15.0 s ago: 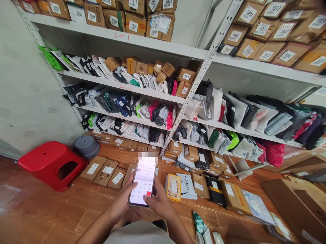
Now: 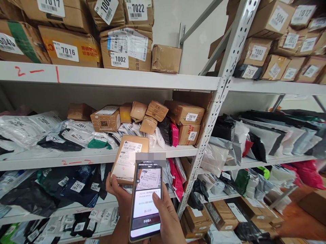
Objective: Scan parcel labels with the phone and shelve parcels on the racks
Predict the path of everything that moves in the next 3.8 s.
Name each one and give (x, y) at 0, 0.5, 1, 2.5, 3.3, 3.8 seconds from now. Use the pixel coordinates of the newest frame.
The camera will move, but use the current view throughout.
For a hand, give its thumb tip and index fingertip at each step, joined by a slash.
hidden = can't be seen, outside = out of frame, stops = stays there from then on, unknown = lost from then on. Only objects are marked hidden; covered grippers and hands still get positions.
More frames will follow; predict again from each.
smartphone: (147, 200) (149, 198) (150, 196) (153, 194) (155, 192) (155, 191)
right hand: (153, 190)/(147, 179) (156, 189)/(151, 175) (157, 187)/(153, 173) (158, 185)/(153, 174) (160, 185)/(156, 172) (157, 192)/(157, 173)

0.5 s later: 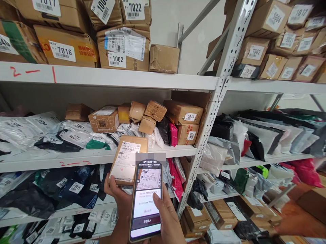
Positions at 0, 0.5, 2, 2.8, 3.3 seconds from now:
smartphone: (147, 199) (148, 196) (151, 194) (153, 193) (153, 192)
right hand: (154, 190)/(150, 176) (155, 187)/(151, 174) (156, 185)/(151, 175) (158, 185)/(155, 173) (155, 192)/(156, 173)

